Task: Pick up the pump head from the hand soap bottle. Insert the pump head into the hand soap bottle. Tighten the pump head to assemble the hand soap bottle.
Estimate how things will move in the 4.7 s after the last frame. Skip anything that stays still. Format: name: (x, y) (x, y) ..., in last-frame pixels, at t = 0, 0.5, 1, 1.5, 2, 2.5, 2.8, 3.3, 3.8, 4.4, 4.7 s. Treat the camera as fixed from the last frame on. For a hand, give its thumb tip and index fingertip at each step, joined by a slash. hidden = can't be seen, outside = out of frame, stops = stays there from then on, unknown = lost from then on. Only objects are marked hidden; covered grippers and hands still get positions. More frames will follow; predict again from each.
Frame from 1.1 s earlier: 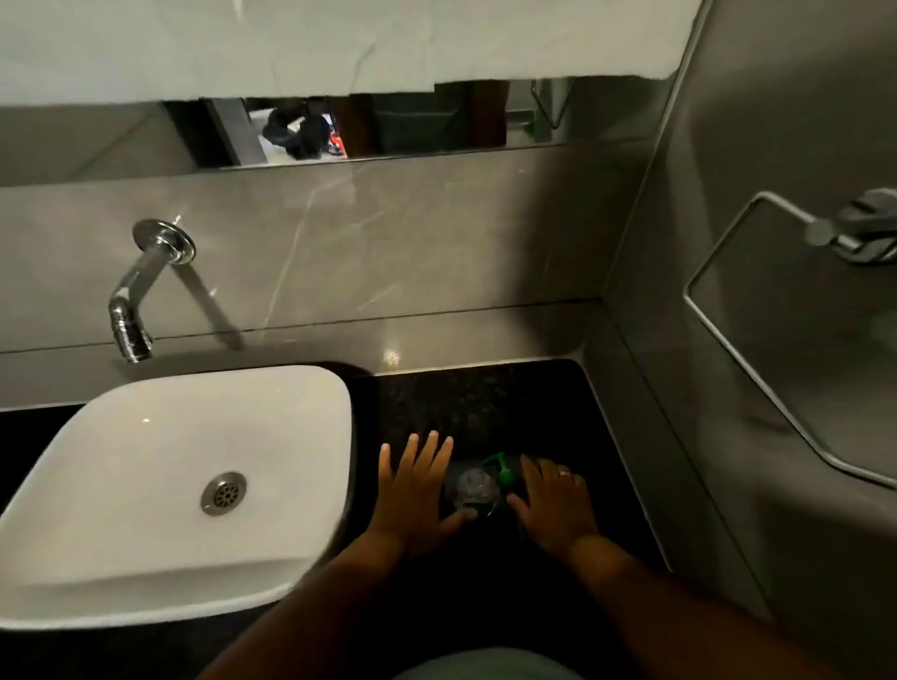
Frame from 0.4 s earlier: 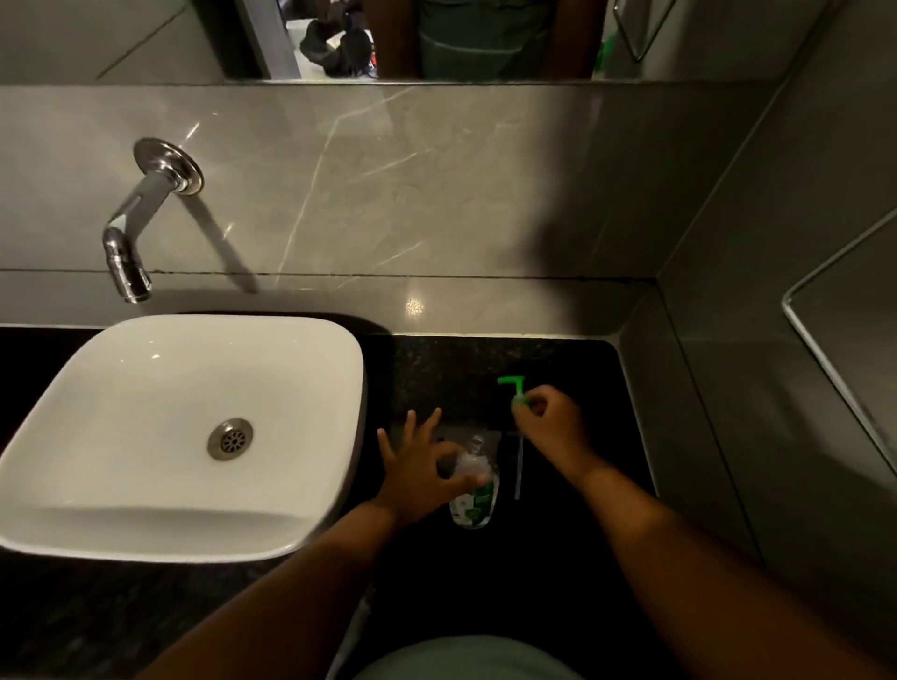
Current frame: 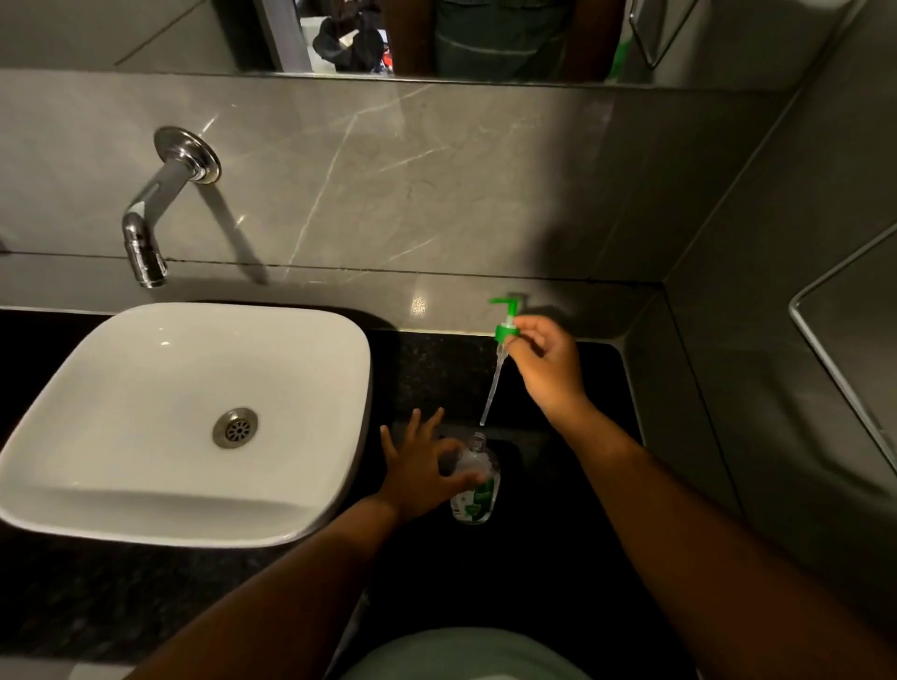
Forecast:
green pump head with tube: (507, 324) (475, 430) (479, 428) (474, 430) (485, 432) (483, 429) (482, 430) (494, 430) (479, 429) stops
right hand: (506, 340)/(508, 323) (472, 449)/(480, 431) (460, 444)/(493, 400) (470, 447)/(502, 394) (464, 447)/(493, 409) (464, 446)/(484, 418) (474, 449)/(472, 426) (459, 439)/(491, 430) (466, 444)/(480, 422) (470, 451)/(468, 428) (460, 444)/(469, 428)

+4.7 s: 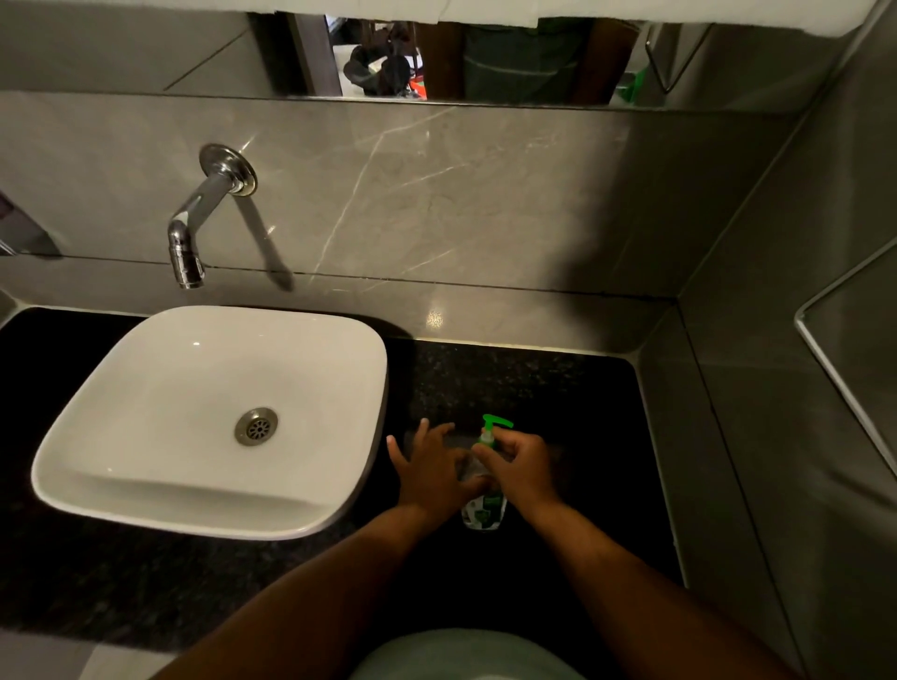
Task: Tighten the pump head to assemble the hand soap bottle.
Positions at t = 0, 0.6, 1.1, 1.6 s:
green pump head with tube: (488, 432) (503, 454) (496, 467) (495, 465)
left hand: (491, 477)/(472, 458) (502, 485)/(488, 452) (498, 500)/(484, 460) (496, 497)/(484, 460)
right hand: (471, 448)/(480, 434) (524, 438)/(529, 416) (497, 465)/(502, 455) (496, 463)/(497, 455)

